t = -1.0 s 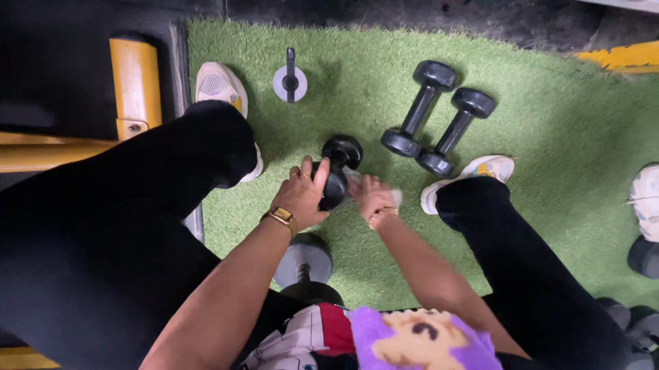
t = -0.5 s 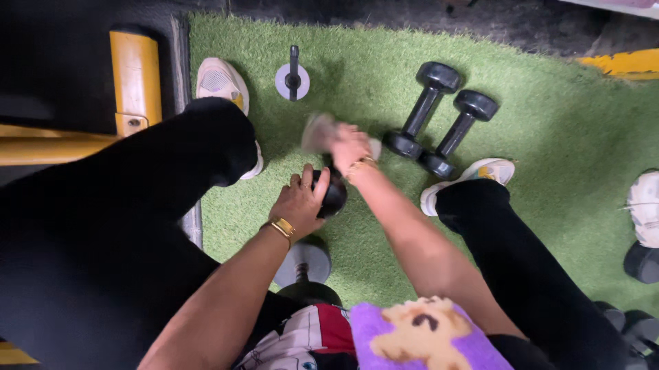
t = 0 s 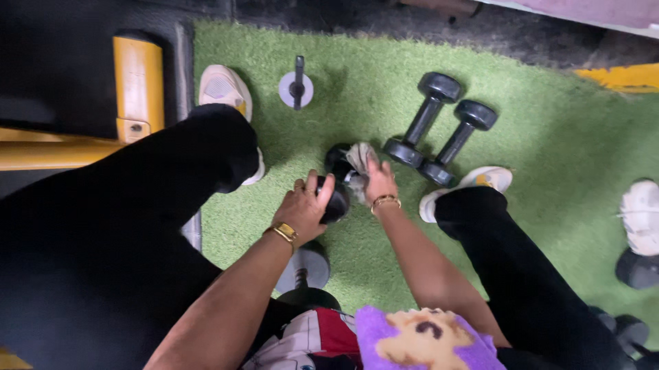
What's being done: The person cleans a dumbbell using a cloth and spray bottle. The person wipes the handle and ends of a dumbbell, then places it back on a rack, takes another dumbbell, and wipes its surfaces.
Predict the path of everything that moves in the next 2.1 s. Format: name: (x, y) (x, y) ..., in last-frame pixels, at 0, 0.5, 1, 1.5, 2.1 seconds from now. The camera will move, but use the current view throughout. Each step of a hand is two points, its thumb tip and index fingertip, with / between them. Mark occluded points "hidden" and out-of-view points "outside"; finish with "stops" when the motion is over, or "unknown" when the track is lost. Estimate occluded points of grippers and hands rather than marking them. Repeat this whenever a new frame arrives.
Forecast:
grey-white cleaning cloth: (359, 165) (343, 159) (352, 136) (364, 175) (343, 159)
right hand: (365, 182)/(371, 159) (333, 158)/(335, 152) (360, 152)/(347, 141) (361, 186)/(370, 167) (352, 190)/(340, 165)

